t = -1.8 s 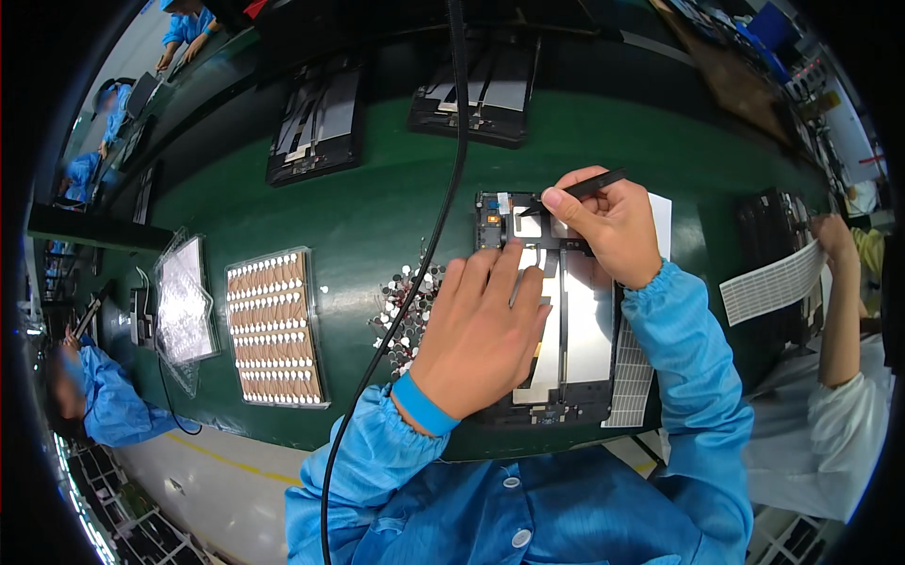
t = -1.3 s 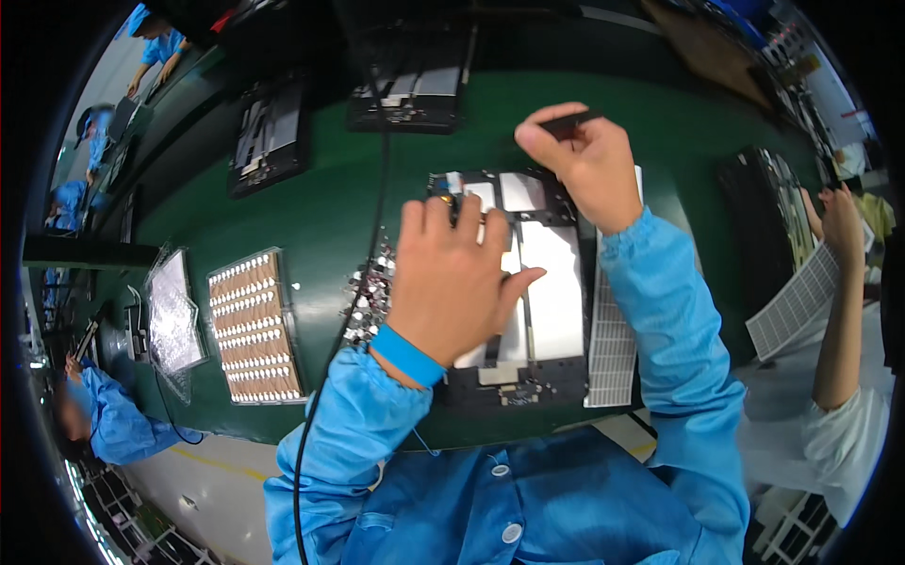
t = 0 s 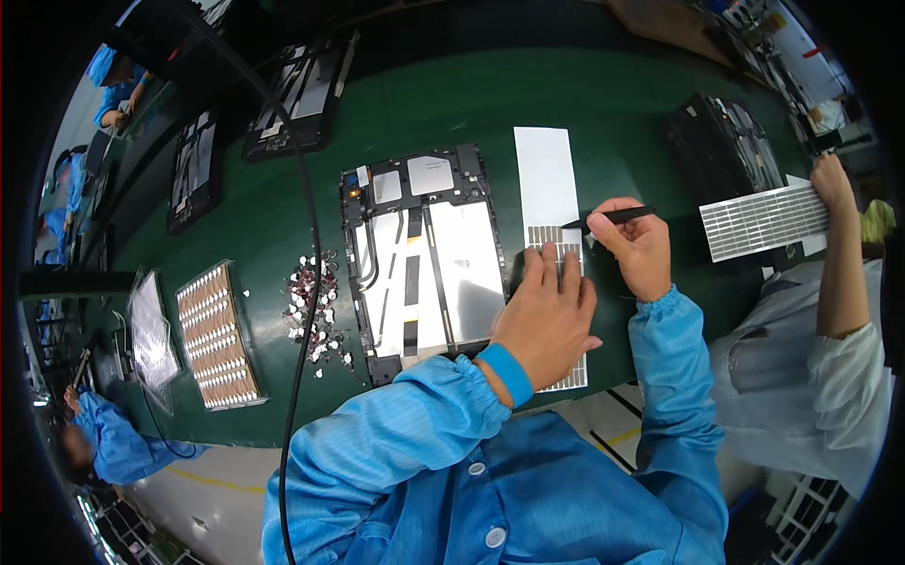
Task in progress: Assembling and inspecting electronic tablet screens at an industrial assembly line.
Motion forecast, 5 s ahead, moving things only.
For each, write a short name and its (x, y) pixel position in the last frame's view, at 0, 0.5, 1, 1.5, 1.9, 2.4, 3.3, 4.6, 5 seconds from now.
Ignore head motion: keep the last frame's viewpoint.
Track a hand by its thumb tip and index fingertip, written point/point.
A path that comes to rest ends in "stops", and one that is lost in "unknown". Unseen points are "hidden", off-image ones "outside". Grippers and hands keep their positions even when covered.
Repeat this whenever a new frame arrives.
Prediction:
black tweezers: (611, 218) (552, 130) (507, 133) (504, 131) (502, 134) (600, 135) (386, 275) (369, 398) (360, 351)
left hand: (593, 336)/(575, 280) (572, 351)/(559, 290) (468, 271)/(455, 230) (472, 269)/(457, 220) (486, 261)/(462, 202) (489, 246)/(464, 177) (337, 316)/(328, 313) (345, 366)/(348, 351) (334, 363)/(338, 350)
right hand: (591, 219)/(594, 210) (514, 132)/(516, 141) (479, 130)/(485, 139) (473, 134)/(478, 142) (472, 139)/(477, 142) (567, 135)/(567, 131) (370, 294)/(376, 273) (367, 375)/(337, 355) (365, 345)/(346, 327)

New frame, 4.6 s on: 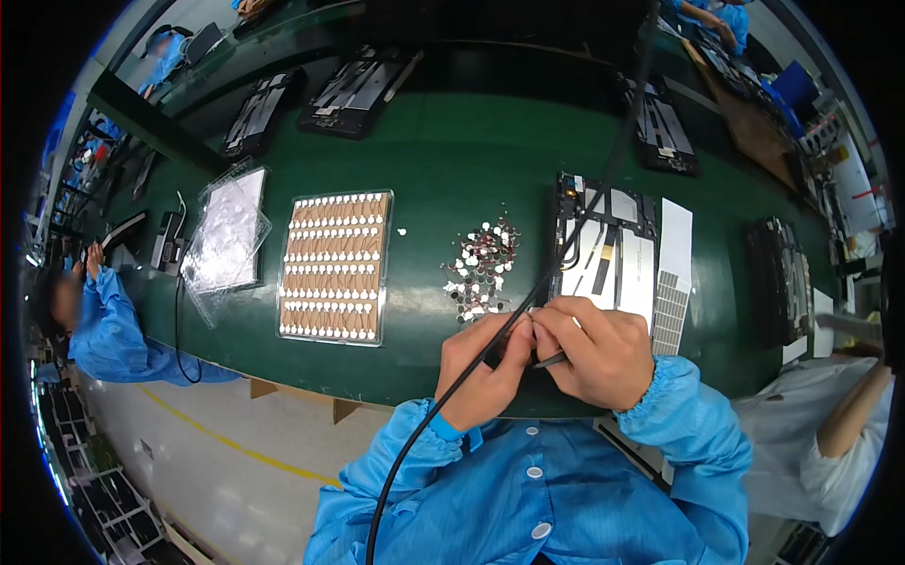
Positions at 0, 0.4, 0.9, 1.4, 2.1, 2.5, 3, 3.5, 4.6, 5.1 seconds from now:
black tweezers: (552, 360) (536, 320) (635, 313) (694, 243) (654, 220) (647, 207) (654, 328) hidden hidden (707, 285)
open tablet screen assembly: (604, 266) (604, 266) (604, 266) (604, 266) (604, 266) (604, 266) (606, 278) (580, 206) (473, 77) (473, 77)
small coin motor with wires: (532, 314) (518, 309) (585, 320) (609, 279) (632, 236) (627, 234) hidden hidden hidden hidden
left hand: (526, 329)/(529, 317) (509, 324)/(511, 314) (578, 332)/(579, 320) (637, 243)/(633, 241) (626, 230)/(619, 232) (623, 225)/(619, 220) (583, 309)/(550, 261) (514, 216)/(478, 186) (561, 367)/(573, 329) (660, 352)/(662, 319)
right hand: (547, 341)/(545, 312) (536, 318)/(538, 295) (592, 320)/(593, 312) (669, 238)/(665, 235) (636, 230)/(647, 223) (636, 230)/(647, 209) (639, 319)/(643, 307) (679, 285)/(672, 271) (722, 289)/(705, 293) (696, 278)/(692, 273)

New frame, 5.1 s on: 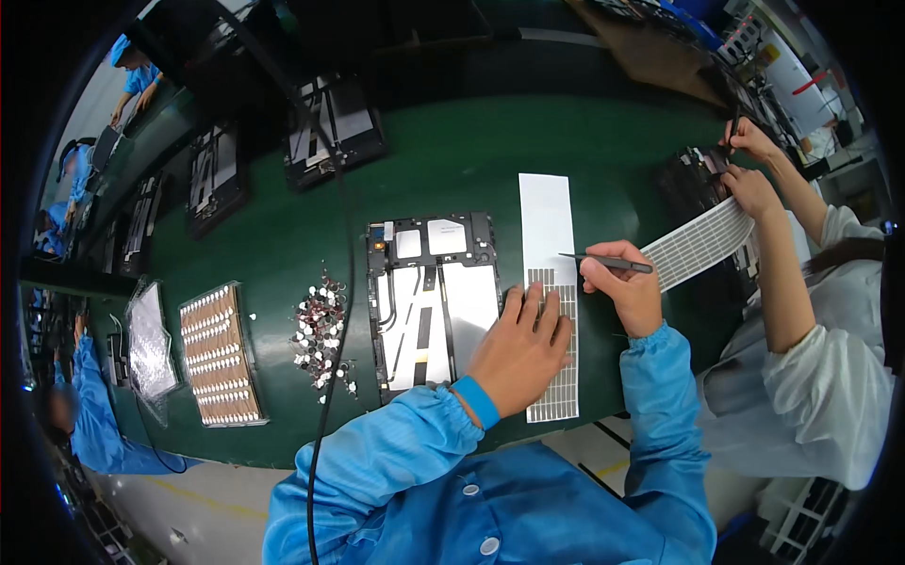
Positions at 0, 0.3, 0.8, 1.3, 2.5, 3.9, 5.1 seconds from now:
black tweezers: (608, 261) (606, 268) (603, 270) (527, 215) (455, 216) (597, 259) (521, 209)
left hand: (563, 357)/(558, 318) (565, 360)/(559, 320) (566, 361)/(561, 320) (520, 375)/(516, 331) (435, 306)/(418, 270) (578, 360)/(564, 319) (476, 305)/(469, 274)
right hand: (589, 258)/(587, 251) (583, 275)/(587, 260) (579, 277)/(584, 265) (499, 221)/(499, 218) (427, 230)/(433, 222) (575, 268)/(577, 255) (496, 217)/(496, 214)

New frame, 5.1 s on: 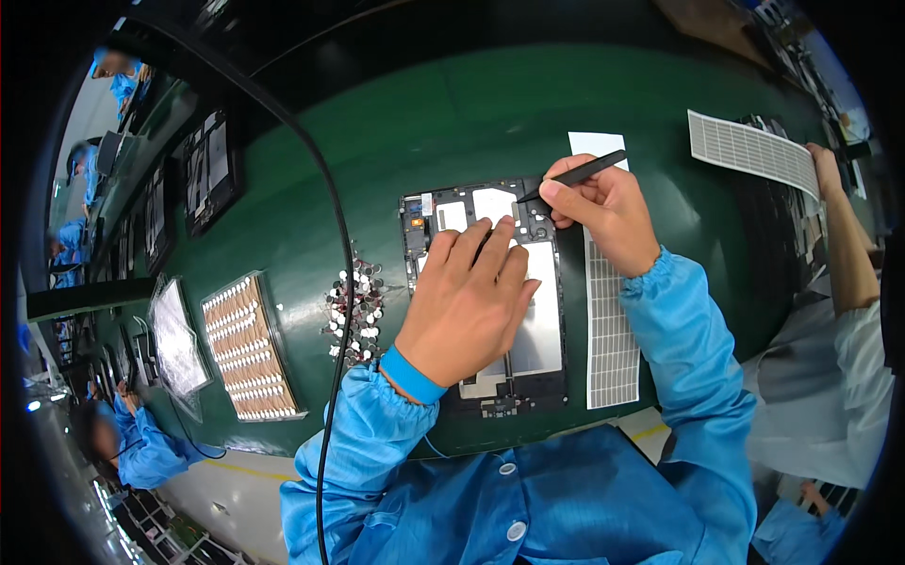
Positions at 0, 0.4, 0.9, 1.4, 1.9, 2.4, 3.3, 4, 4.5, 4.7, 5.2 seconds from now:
black tweezers: (574, 175) (574, 177) (698, 210) (544, 250) (411, 290) (428, 362) (433, 388) (399, 330) (602, 351) (611, 280) (571, 201)
small coin motor with wires: hidden hidden hidden (380, 366) (402, 335) (393, 337) (401, 359) (381, 356) (536, 354) (553, 274) (528, 232)
left hand: (525, 287)/(518, 252) (532, 284)/(521, 243) (545, 327)/(532, 275) (385, 372)/(370, 358) (400, 355)/(401, 335) (389, 356)/(396, 336) (402, 375)/(409, 363) (381, 376)/(386, 365) (519, 371)/(521, 362) (531, 299)/(527, 295) (520, 246)/(510, 246)
right hand: (546, 186)/(545, 180) (541, 190)/(542, 185) (664, 208)/(647, 203) (395, 274)/(388, 257) (394, 323)/(407, 308) (406, 369)/(406, 349) (426, 380)/(404, 358) (421, 332)/(423, 317) (546, 360)/(545, 342) (575, 285)/(574, 263) (535, 227)/(551, 213)

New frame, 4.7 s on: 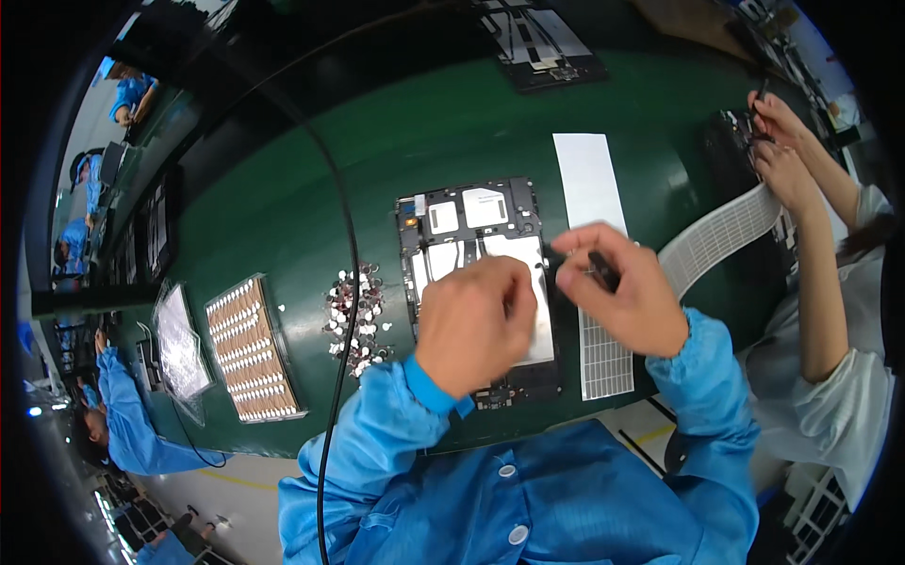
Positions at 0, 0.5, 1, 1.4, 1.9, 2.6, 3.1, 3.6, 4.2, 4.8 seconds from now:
black tweezers: (601, 268) (560, 198) (549, 193) (544, 192) (590, 269) (676, 195) hidden hidden (473, 63) hidden
open tablet screen assembly: (477, 290) (477, 290) (477, 290) (477, 290) (477, 290) (559, 186) (600, 37) (540, 33) stops
stack of tablet screen assemblies: hidden hidden hidden hidden hidden (215, 43) (215, 43) (215, 43) (215, 43) (235, 72)
small coin motor with wires: (544, 264) (521, 228) (516, 230) (514, 229) hidden hidden hidden hidden hidden hidden
left hand: (525, 288)/(521, 285) (513, 241)/(504, 242) (500, 235)/(495, 240) (503, 226)/(496, 229) (428, 338)/(410, 309) (439, 378)/(417, 345) (394, 391)/(390, 376) (424, 430)/(425, 417) (132, 280)/(148, 277) (199, 120)/(218, 123)
right hand: (566, 274)/(565, 255) (527, 224)/(543, 211) (524, 224)/(543, 201) (525, 228)/(540, 194) (552, 275)/(570, 246) (628, 185)/(625, 187) (629, 48)/(637, 58) (594, 287)/(607, 253) (427, 85)/(447, 90) (315, 19)/(317, 29)

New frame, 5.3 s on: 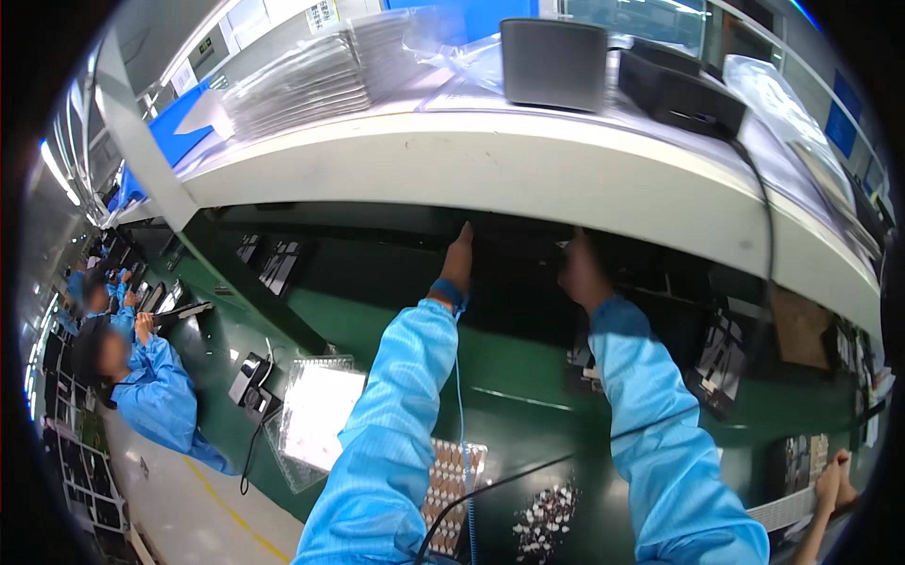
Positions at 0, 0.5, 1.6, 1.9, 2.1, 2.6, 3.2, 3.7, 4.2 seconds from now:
black tweezers: hidden hidden hidden hidden outside (708, 543) (763, 454) (734, 501) (700, 544)
stack of tablet screen assemblies: (516, 261) (591, 370) (655, 523) (645, 492) (648, 504) (679, 471) (654, 494) (643, 486) (631, 491)
left hand: (464, 219)/(486, 225) (497, 390)/(522, 368) (601, 503)/(592, 464) (644, 371)/(641, 379) (650, 397)/(646, 403) (616, 504)/(617, 502) (552, 551)/(550, 550) (548, 539)/(564, 528) outside/(554, 552)
right hand: (574, 225)/(559, 236) (676, 375)/(646, 414) outside/(680, 560) outside outside (741, 466)/(727, 458) (756, 446)/(740, 449) (702, 520)/(664, 520) (691, 539)/(699, 528)

